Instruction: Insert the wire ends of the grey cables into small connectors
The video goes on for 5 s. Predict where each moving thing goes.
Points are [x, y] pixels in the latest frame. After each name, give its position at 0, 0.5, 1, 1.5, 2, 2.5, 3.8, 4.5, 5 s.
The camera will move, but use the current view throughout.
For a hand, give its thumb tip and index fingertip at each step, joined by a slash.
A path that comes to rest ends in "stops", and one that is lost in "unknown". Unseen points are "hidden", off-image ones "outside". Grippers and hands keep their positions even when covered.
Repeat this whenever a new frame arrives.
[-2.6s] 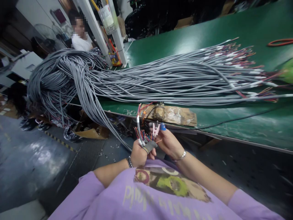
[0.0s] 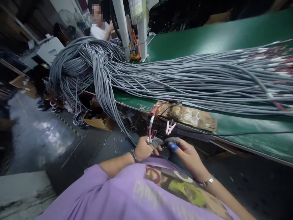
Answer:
bunch of grey cables with coloured wire ends: [151, 141] [157, 152] [149, 147] [153, 147] [146, 143] [150, 145] [150, 146] [150, 146] [148, 143]
left hand: [165, 141]/[161, 147] [169, 161]/[164, 160] [160, 145]/[164, 151] [167, 151]/[159, 149] [158, 141]/[154, 145] [163, 147]/[155, 147] [164, 147]/[156, 150] [163, 147]/[155, 150] [160, 142]/[154, 148]
right hand: [167, 144]/[167, 143] [162, 157]/[164, 152] [164, 150]/[165, 153] [160, 144]/[163, 145] [160, 144]/[162, 147] [155, 142]/[158, 144] [156, 141]/[158, 144] [156, 141]/[158, 144] [158, 141]/[159, 141]

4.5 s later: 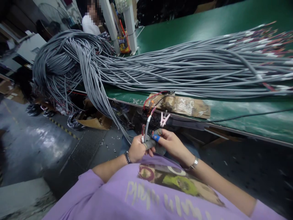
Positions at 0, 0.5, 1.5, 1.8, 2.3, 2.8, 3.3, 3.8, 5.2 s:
bunch of grey cables with coloured wire ends: [145, 141] [143, 138] [141, 135] [140, 133] [146, 133] [148, 131] [150, 132] stops
left hand: [158, 140]/[151, 144] [155, 135]/[150, 142] [154, 131]/[148, 138] [153, 131]/[148, 136] [158, 136]/[152, 138] [160, 133]/[154, 136] [164, 134]/[156, 138] stops
right hand: [151, 135]/[154, 138] [153, 135]/[154, 135] [156, 134]/[158, 138] [156, 136]/[159, 141] [167, 113]/[157, 120] [166, 112]/[159, 118] [166, 112]/[160, 118] [169, 109]/[159, 119] [170, 111]/[159, 117]

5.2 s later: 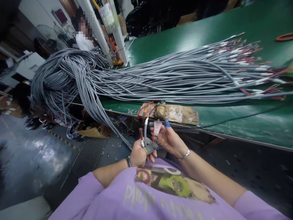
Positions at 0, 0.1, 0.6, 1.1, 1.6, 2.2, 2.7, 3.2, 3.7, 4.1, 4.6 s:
right hand: [163, 120]/[154, 126] [161, 121]/[154, 126] [161, 123]/[154, 130] [159, 122]/[154, 127] [160, 123]/[153, 126] [157, 121]/[153, 126] [158, 121]/[153, 126] [157, 121]/[153, 126] [156, 120]/[154, 127] [159, 120]/[153, 125] [159, 123]/[154, 127]

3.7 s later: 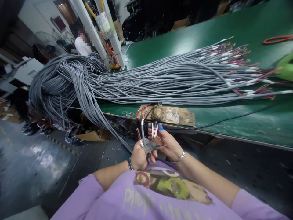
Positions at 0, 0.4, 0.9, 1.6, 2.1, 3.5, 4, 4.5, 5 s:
right hand: [154, 123]/[152, 129] [157, 122]/[151, 127] [157, 126]/[152, 129] [156, 125]/[152, 127] [158, 129]/[151, 132] [159, 124]/[154, 132] unknown

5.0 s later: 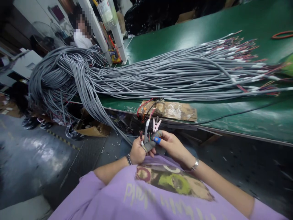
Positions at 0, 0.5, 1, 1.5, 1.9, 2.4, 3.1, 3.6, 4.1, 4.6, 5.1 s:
left hand: [156, 141]/[151, 146] [156, 138]/[151, 143] [159, 137]/[154, 141] [157, 140]/[152, 144] [155, 137]/[151, 140] [155, 137]/[151, 140] [156, 138]/[148, 142] [155, 140]/[147, 145] [161, 145]/[154, 146] [158, 141]/[151, 144] [149, 136]/[147, 141]
right hand: [152, 137]/[155, 140] [162, 123]/[155, 130] unknown

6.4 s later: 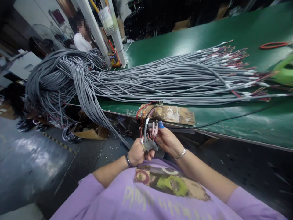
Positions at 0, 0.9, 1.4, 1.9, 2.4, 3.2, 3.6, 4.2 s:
left hand: [156, 140]/[154, 147] [157, 141]/[151, 144] [158, 140]/[152, 144] [153, 141]/[149, 144] [157, 140]/[147, 146] [153, 142]/[147, 146] [150, 138]/[145, 145] [154, 143]/[151, 147]

